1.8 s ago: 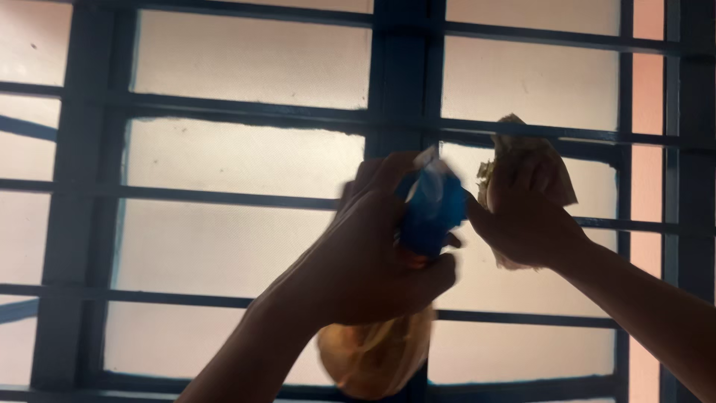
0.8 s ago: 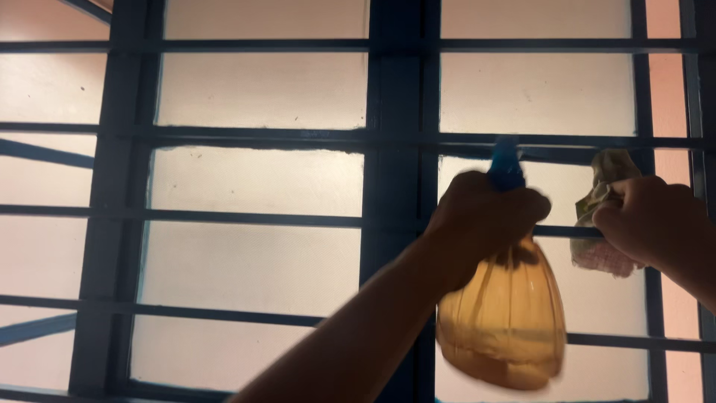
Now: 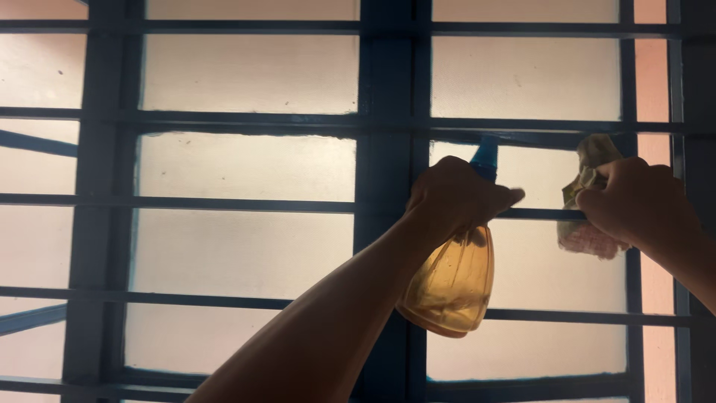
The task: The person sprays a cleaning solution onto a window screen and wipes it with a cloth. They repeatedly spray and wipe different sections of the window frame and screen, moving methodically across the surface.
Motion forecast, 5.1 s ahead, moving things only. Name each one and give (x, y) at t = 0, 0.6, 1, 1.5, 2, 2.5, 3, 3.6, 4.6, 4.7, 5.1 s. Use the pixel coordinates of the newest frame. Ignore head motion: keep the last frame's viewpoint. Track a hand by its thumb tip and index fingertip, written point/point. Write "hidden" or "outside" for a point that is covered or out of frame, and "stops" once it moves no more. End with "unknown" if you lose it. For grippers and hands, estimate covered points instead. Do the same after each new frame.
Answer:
orange spray bottle with blue nozzle: (459, 246) (460, 244) (463, 243) (425, 244) (334, 237) (334, 238) (326, 277) (414, 241) (433, 229) (434, 228) (454, 217)
crumpled beige cleaning cloth: (593, 198) (579, 200) (578, 199) (478, 203) (516, 218) (522, 196) (458, 217) (486, 178) (526, 161) (521, 166) (516, 171)
left hand: (518, 199)/(471, 210) (506, 204)/(470, 200) (496, 200)/(462, 199) (464, 183)/(444, 190) (370, 186)/(348, 184) (358, 195)/(340, 202) (368, 228)/(361, 194) (458, 192)/(437, 173) (485, 188)/(474, 193) (496, 185)/(479, 190) (515, 188)/(488, 166)
right hand: (595, 199)/(610, 196) (562, 196)/(585, 184) (562, 192)/(586, 193) (474, 216)/(463, 199) (518, 206)/(508, 201) (522, 202)/(502, 173) (452, 188)/(446, 175) (504, 149)/(489, 153) (541, 123)/(513, 129) (530, 122)/(508, 130) (514, 123)/(485, 134)

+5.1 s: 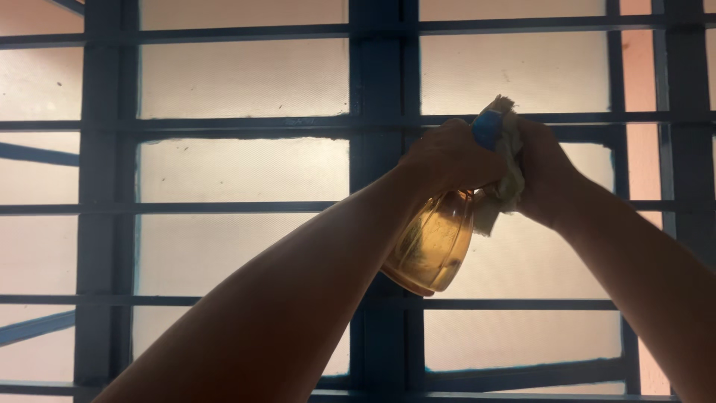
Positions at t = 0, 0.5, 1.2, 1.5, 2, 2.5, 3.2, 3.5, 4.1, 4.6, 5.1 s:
orange spray bottle with blue nozzle: (445, 213) (415, 223) (305, 249) (306, 252) (298, 269) (296, 268) (291, 272) (292, 276) (323, 237) (319, 247) (316, 261)
crumpled beige cleaning cloth: (503, 166) (500, 192) (531, 177) (459, 171) (570, 172) (496, 160) (492, 176) (477, 160) (442, 180) (469, 168) (511, 156)
left hand: (502, 182)/(477, 162) (477, 178)/(461, 172) (353, 212)/(332, 191) (348, 213)/(326, 192) (341, 231)/(336, 206) (332, 232)/(327, 211) (335, 237)/(326, 209) (334, 240)/(325, 208) (354, 197)/(333, 194) (350, 203)/(334, 201) (349, 215)/(334, 208)
right hand: (500, 119)/(473, 131) (492, 135)/(498, 149) (523, 183)/(525, 157) (471, 198)/(461, 175) (542, 191)/(543, 174) (506, 176)/(519, 149) (476, 163)/(484, 161) (449, 174)/(463, 162) (446, 173)/(460, 150) (466, 162)/(489, 147) (474, 167)/(498, 158)

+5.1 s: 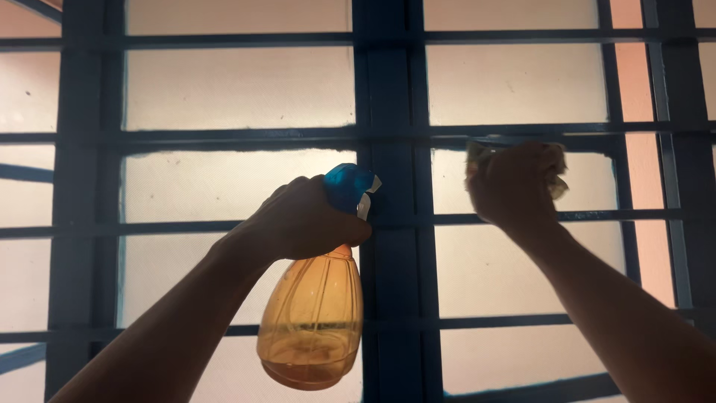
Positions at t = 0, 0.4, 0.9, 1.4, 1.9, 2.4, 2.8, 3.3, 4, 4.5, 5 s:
orange spray bottle with blue nozzle: (321, 285) (327, 314) (328, 319) (327, 320) (329, 317) (332, 326) (336, 320) (335, 327) (319, 318) (325, 327) (324, 326)
crumpled beige cleaning cloth: (515, 170) (487, 192) (480, 179) (515, 174) (562, 168) (511, 173) (587, 170) (498, 173) (496, 169) (532, 177) (551, 171)
left hand: (355, 235)/(338, 228) (370, 269)/(372, 208) (368, 275)/(374, 222) (370, 278)/(373, 223) (373, 277)/(372, 216) (370, 284)/(359, 227) (371, 282)/(352, 226) (374, 285)/(355, 227) (359, 286)/(356, 225) (369, 286)/(356, 230) (366, 288)/(358, 239)
right hand: (478, 181)/(501, 172) (484, 200)/(505, 173) (456, 209)/(477, 177) (488, 185)/(511, 178) (479, 149)/(535, 145) (429, 176)/(493, 140) (517, 164)/(549, 183) (418, 164)/(495, 145) (407, 182)/(483, 144) (451, 156)/(527, 147) (467, 161)/(546, 145)

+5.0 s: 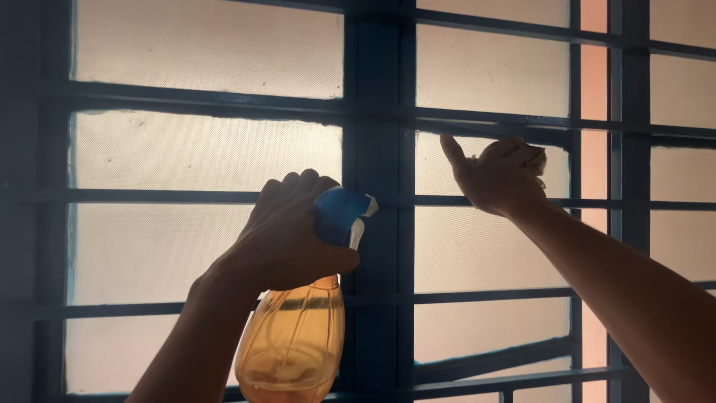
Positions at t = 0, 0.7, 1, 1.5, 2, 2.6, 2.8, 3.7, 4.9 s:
crumpled beige cleaning cloth: (517, 162) (515, 174) (502, 165) (516, 162) (478, 163) (506, 162) (531, 171) (493, 165) (492, 175)
left hand: (349, 266)/(340, 218) (353, 271)/(336, 223) (355, 268)/(341, 220) (352, 273)/(345, 225) (358, 270)/(341, 220) (362, 268)/(342, 227) (363, 269)/(341, 227) (355, 267)/(329, 229) (352, 265)/(331, 215)
right hand: (444, 148)/(514, 138) (455, 161)/(488, 189) (444, 145)/(487, 173) (456, 163)/(478, 148) (425, 181)/(405, 148) (453, 168)/(462, 144) (456, 157)/(498, 177) (449, 198)/(450, 150) (438, 162)/(481, 208)

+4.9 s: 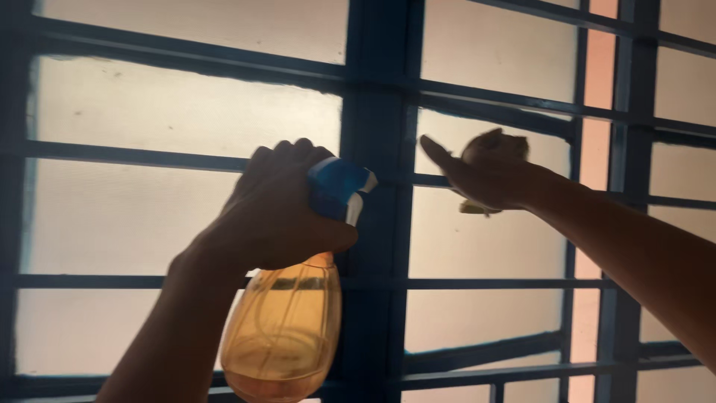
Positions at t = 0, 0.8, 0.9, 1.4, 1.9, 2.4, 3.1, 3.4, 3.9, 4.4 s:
orange spray bottle with blue nozzle: (298, 288) (294, 285) (296, 284) (297, 283) (304, 274) (310, 268) (301, 281) (299, 286) (298, 290) (295, 295)
crumpled beige cleaning cloth: (494, 162) (471, 159) (541, 182) (502, 201) (505, 191) (527, 186) (522, 193) (479, 203) (484, 202) (495, 201)
left hand: (348, 245)/(326, 192) (350, 241)/(345, 191) (346, 243)/(340, 195) (346, 239)/(329, 186) (345, 243)/(322, 165) (348, 241)/(325, 158) (344, 242)/(326, 172) (345, 246)/(325, 172) (344, 249)/(328, 184) (344, 253)/(328, 181)
right hand: (439, 147)/(480, 197) (465, 169)/(467, 138) (516, 196)/(537, 153) (463, 219)/(475, 193) (471, 208)/(474, 187) (490, 215)/(507, 167) (484, 209)/(488, 173) (465, 219)/(455, 187) (467, 217)/(466, 175) (480, 214)/(482, 178)

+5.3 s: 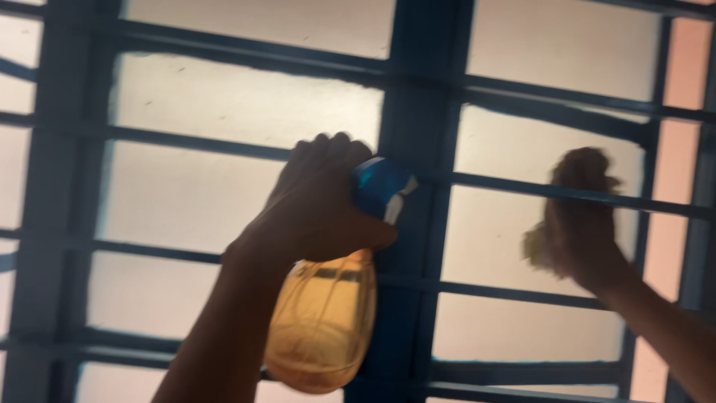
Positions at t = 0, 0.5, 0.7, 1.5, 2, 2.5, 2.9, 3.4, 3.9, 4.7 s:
crumpled beige cleaning cloth: (573, 205) (569, 175) (586, 179) (600, 187) (609, 187) (560, 186) (549, 186) (533, 195) (558, 186) (545, 186)
left hand: (387, 243)/(366, 186) (386, 241)/(371, 179) (381, 238)/(364, 173) (380, 245)/(371, 168) (382, 246)/(369, 175) (379, 247)/(368, 170) (381, 242)/(368, 176) (385, 245)/(372, 169) (388, 244)/(368, 177) (387, 244)/(373, 176)
right hand: (540, 210)/(556, 159) (547, 182)/(543, 152) (565, 180)/(565, 156) (572, 183)/(587, 138) (577, 183)/(593, 137) (532, 194)/(537, 147) (524, 206)/(526, 155) (508, 212)/(505, 165) (527, 199)/(531, 146) (511, 208)/(518, 142)

